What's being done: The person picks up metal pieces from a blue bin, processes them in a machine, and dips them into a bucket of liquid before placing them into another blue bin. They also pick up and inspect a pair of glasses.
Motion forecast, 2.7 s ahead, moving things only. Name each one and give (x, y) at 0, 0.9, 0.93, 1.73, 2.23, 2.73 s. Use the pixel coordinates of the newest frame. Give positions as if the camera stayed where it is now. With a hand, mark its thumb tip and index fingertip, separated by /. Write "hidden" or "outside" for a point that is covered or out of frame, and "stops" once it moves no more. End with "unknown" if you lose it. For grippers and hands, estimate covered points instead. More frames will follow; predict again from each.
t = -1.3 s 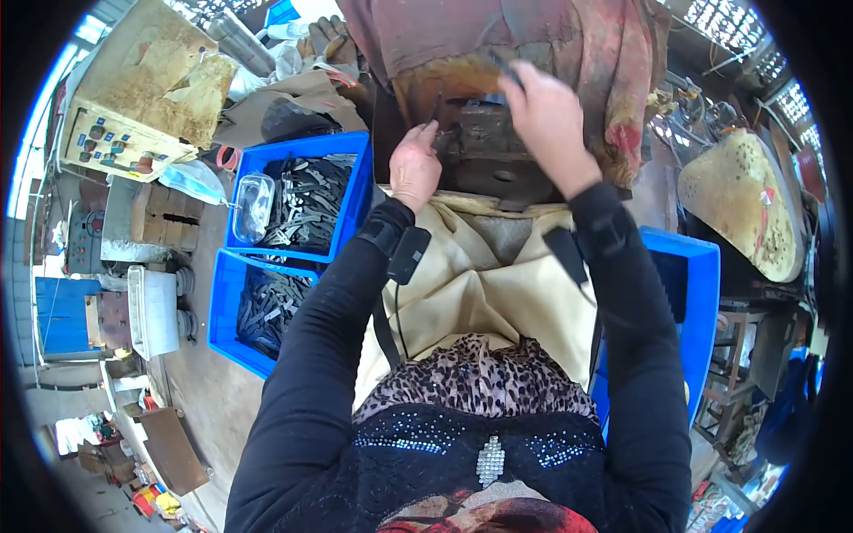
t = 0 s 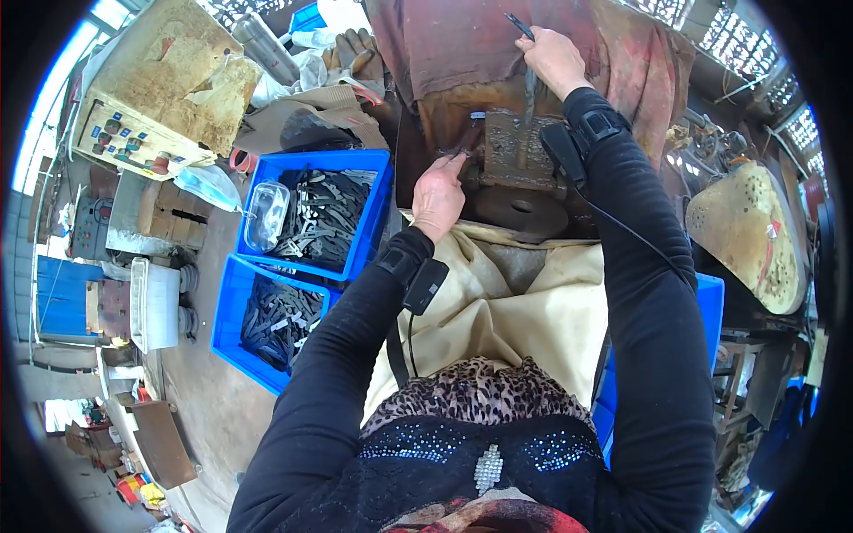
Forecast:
hinged metal clamp plate with lever handle: (528, 117) (530, 228) (531, 229) (531, 242) stops
bunch of dark flat metal pieces: (524, 29) (516, 288) (517, 288) (569, 204) (564, 193) (535, 289)
single thin dark metal strip: hidden hidden hidden (510, 144) (504, 153) (499, 161)
left hand: (453, 180)/(462, 156) (464, 176)/(467, 176) (464, 177)/(466, 177) (480, 171)/(471, 176) (510, 209)/(515, 197) (480, 166)/(493, 159)
right hand: (521, 41)/(529, 41) (517, 296)/(524, 288) (516, 297)/(523, 288) (565, 193)/(558, 183) (559, 178)/(555, 170) (517, 303)/(520, 278)

